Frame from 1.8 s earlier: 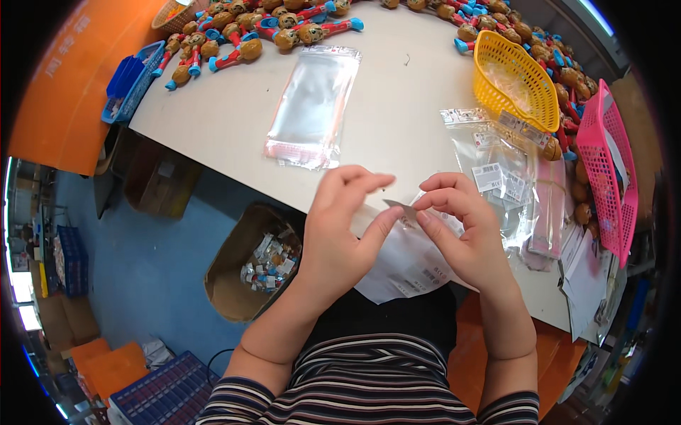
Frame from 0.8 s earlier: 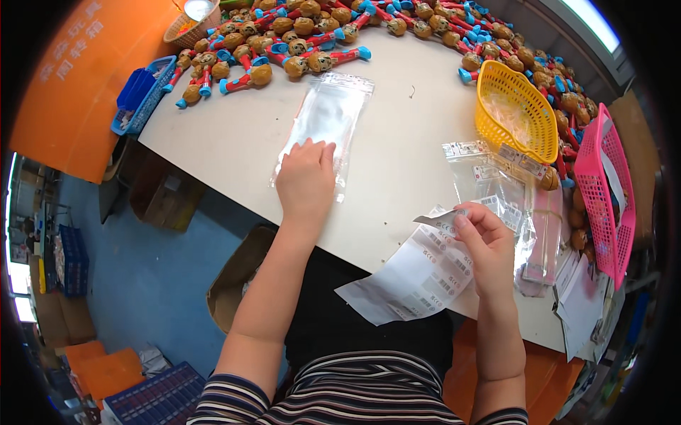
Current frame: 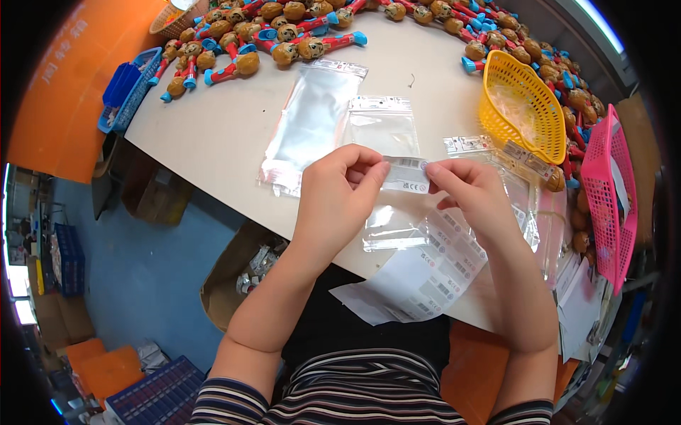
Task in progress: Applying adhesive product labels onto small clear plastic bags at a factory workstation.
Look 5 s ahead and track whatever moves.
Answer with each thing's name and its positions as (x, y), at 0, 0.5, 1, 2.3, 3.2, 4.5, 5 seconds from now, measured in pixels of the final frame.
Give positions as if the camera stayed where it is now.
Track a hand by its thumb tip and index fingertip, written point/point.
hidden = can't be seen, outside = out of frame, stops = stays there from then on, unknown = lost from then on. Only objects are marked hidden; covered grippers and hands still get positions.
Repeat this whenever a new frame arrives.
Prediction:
white sheet of barcode labels: (417, 276) (417, 276) (417, 276) (417, 276) (382, 235) (369, 244) (375, 249)
clear plastic bag: (388, 175) (388, 175) (388, 175) (385, 173) (494, 224) stops
white barcode sticker: (404, 174) (389, 161) (388, 165) (393, 163) (498, 231) stops
left hand: (390, 169)/(382, 161) (376, 160)/(366, 151) (375, 164)/(364, 158) (377, 193)/(378, 154) (350, 196)/(350, 187) (391, 267)/(390, 233) (374, 235)/(373, 212)
right hand: (431, 165)/(425, 174) (410, 159)/(416, 166) (408, 163)/(414, 168) (415, 161)/(429, 129) (452, 265)/(471, 240) (411, 277)/(417, 265) (404, 293)/(412, 279)

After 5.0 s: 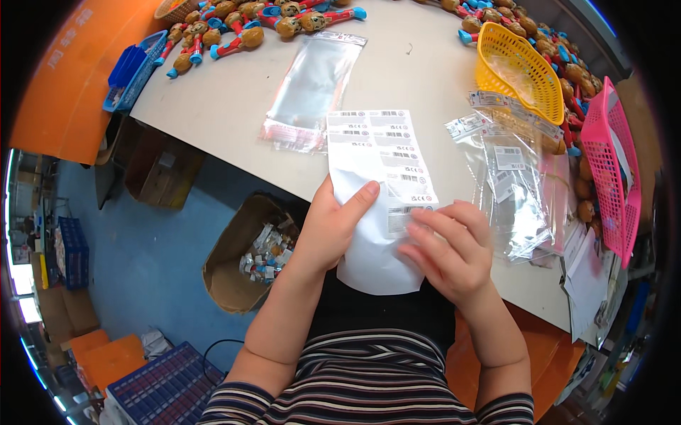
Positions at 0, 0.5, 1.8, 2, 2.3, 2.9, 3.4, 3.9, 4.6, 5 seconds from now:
white sheet of barcode labels: (378, 200) (379, 199) (375, 213) (384, 215) stops
clear plastic bag: (315, 89) (315, 89) (315, 89) (315, 89) (315, 89) (318, 91) (327, 91) (412, 123) (417, 117) (417, 117)
white barcode sticker: (406, 219) (411, 217) (496, 178) (404, 209) (393, 195) (378, 177) (445, 152) (449, 117) (427, 111) (423, 120)
left hand: (376, 183)/(375, 165) (388, 233)/(378, 186) (355, 247)/(326, 199) (372, 225)/(368, 212) (376, 202)/(379, 205) (297, 86)/(274, 72) (321, 76)/(302, 63) (391, 141)/(382, 134) (407, 109)/(398, 97) (403, 116)/(395, 104)
right hand: (409, 246)/(416, 226) (400, 241)/(403, 221) (505, 185)/(499, 178) (418, 225)/(423, 214) (412, 215)/(418, 195) (403, 198)/(412, 168) (448, 180)/(457, 157) (473, 109)/(470, 119) (448, 102)/(447, 111) (441, 114)/(441, 122)

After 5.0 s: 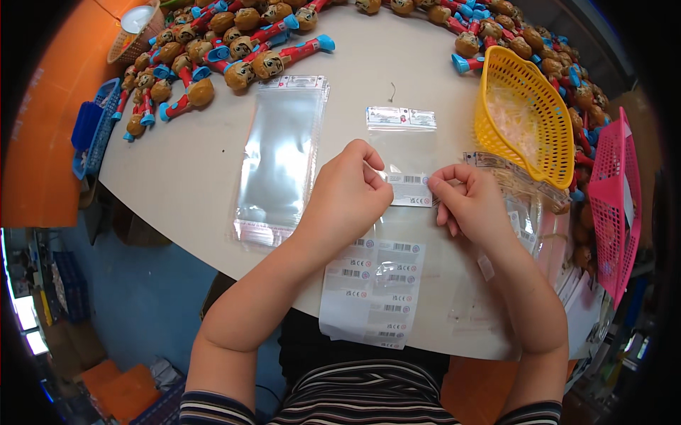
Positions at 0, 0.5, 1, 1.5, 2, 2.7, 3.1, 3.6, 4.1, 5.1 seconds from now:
white sheet of barcode labels: (372, 292) (372, 292) (372, 292) (372, 292) (370, 302) (399, 293) (376, 310) (372, 313) (374, 295) (386, 300)
clear plastic bag: (400, 193) (400, 193) (400, 193) (392, 206) (372, 226) (471, 262) stops
white barcode sticker: (409, 190) (407, 192) (410, 193) (401, 189) (375, 214) (472, 263) stops
left hand: (385, 188)/(375, 172) (386, 189)/(377, 177) (377, 204)/(399, 169) (374, 215)/(378, 169) (336, 313)/(313, 313) (367, 321)/(336, 301) (354, 308)/(331, 271) (365, 307)/(371, 281) (354, 320)/(363, 289) (360, 332)/(357, 332)
right hand: (430, 180)/(430, 186) (426, 185)/(428, 191) (427, 201)/(427, 174) (418, 200)/(423, 178) (410, 266)/(406, 243) (497, 301)/(501, 274) (399, 330)/(395, 304) (386, 315)/(387, 299) (376, 314)/(380, 297) (372, 325)/(370, 321)

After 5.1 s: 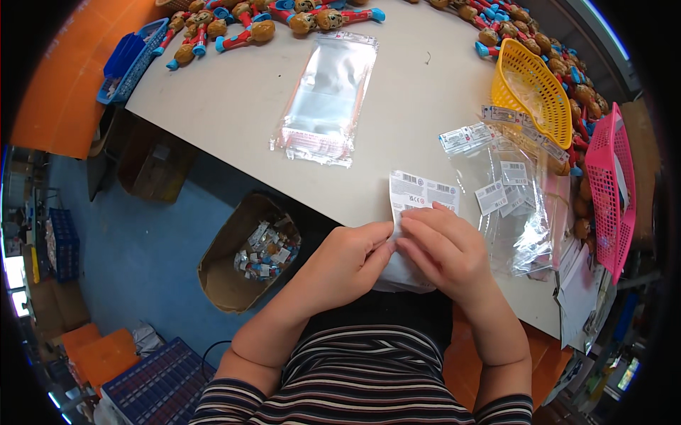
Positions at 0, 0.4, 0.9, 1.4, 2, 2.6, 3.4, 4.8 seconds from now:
white sheet of barcode labels: (415, 225) (414, 229) (412, 229) (412, 235) (412, 242) (412, 238) (409, 240) (405, 243)
left hand: (394, 246)/(389, 249) (392, 246)/(388, 249) (389, 249)/(388, 251) (384, 245)/(388, 236) (388, 256)/(391, 249) (386, 253)/(388, 240) (383, 260)/(388, 252) (385, 267)/(390, 258)
right hand: (407, 237)/(409, 227) (409, 235)/(410, 223) (403, 241)/(400, 230) (404, 241)/(401, 225) (404, 254)/(405, 242) (406, 247)/(407, 236) (402, 255)/(403, 249) (403, 268)/(403, 256)

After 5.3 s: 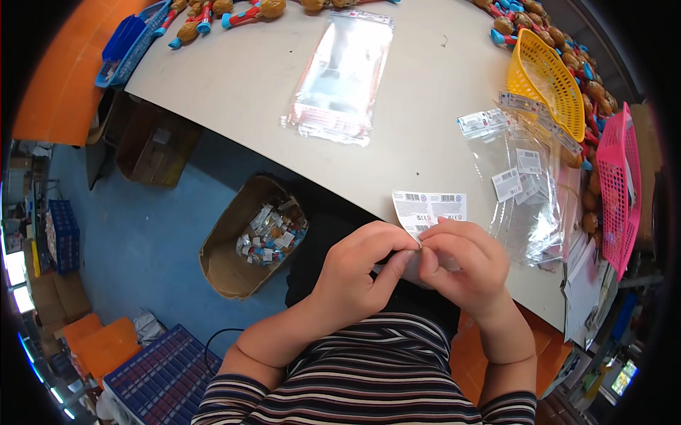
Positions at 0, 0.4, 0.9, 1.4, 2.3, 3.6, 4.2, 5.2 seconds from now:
white sheet of barcode labels: (424, 232) (424, 241) (432, 218) (412, 230) (414, 236) (424, 224) stops
clear plastic bag: (343, 75) (343, 75) (343, 75) (343, 75) (343, 75) (343, 75) (349, 71) (428, 117)
white barcode sticker: hidden (439, 227) (466, 201) (407, 216) (411, 212) (424, 205) (483, 134) (443, 113)
left hand: (408, 256)/(411, 247) (396, 250)/(397, 244) (388, 242)/(390, 233) (400, 232)/(384, 203) (399, 232)/(398, 225) (402, 207)/(409, 180) (322, 59)/(314, 65) (424, 92)/(407, 87)
right hand: (426, 250)/(431, 241) (466, 220)/(460, 219) (499, 193)/(487, 192) (420, 244)/(425, 227) (436, 226)/(431, 203) (453, 198)/(451, 197) (511, 151)/(505, 138) (472, 104)/(464, 109)

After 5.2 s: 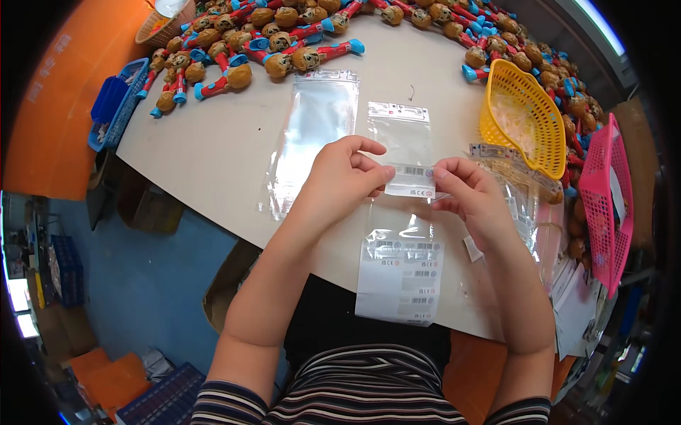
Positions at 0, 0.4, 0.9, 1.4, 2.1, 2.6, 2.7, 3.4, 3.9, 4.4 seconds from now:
white sheet of barcode labels: (400, 280) (400, 280) (400, 280) (400, 280) (400, 280) (400, 280) (400, 280) (395, 293) (397, 269) (400, 286)
clear plastic bag: (399, 181) (399, 181) (399, 181) (399, 181) (399, 181) (408, 184) (437, 182) (457, 215) stops
white barcode sticker: (410, 181) (405, 172) (403, 175) (405, 175) (410, 176) (407, 176) (434, 180) (460, 212) stops
left hand: (389, 164)/(375, 156) (388, 165)/(378, 151) (386, 167)/(376, 157) (386, 169)/(379, 159) (397, 191)/(396, 152) (378, 198)/(368, 153) (335, 199)/(318, 157) (375, 278)/(365, 256) (375, 270)/(378, 259) (377, 285)/(382, 275)
right hand: (439, 169)/(431, 173) (421, 171)/(423, 169) (419, 170)/(421, 172) (418, 166)/(420, 169) (414, 174)/(412, 155) (419, 209)/(417, 175) (445, 206)/(444, 177) (400, 270)/(401, 247) (411, 264)/(416, 252) (398, 285)/(396, 271)

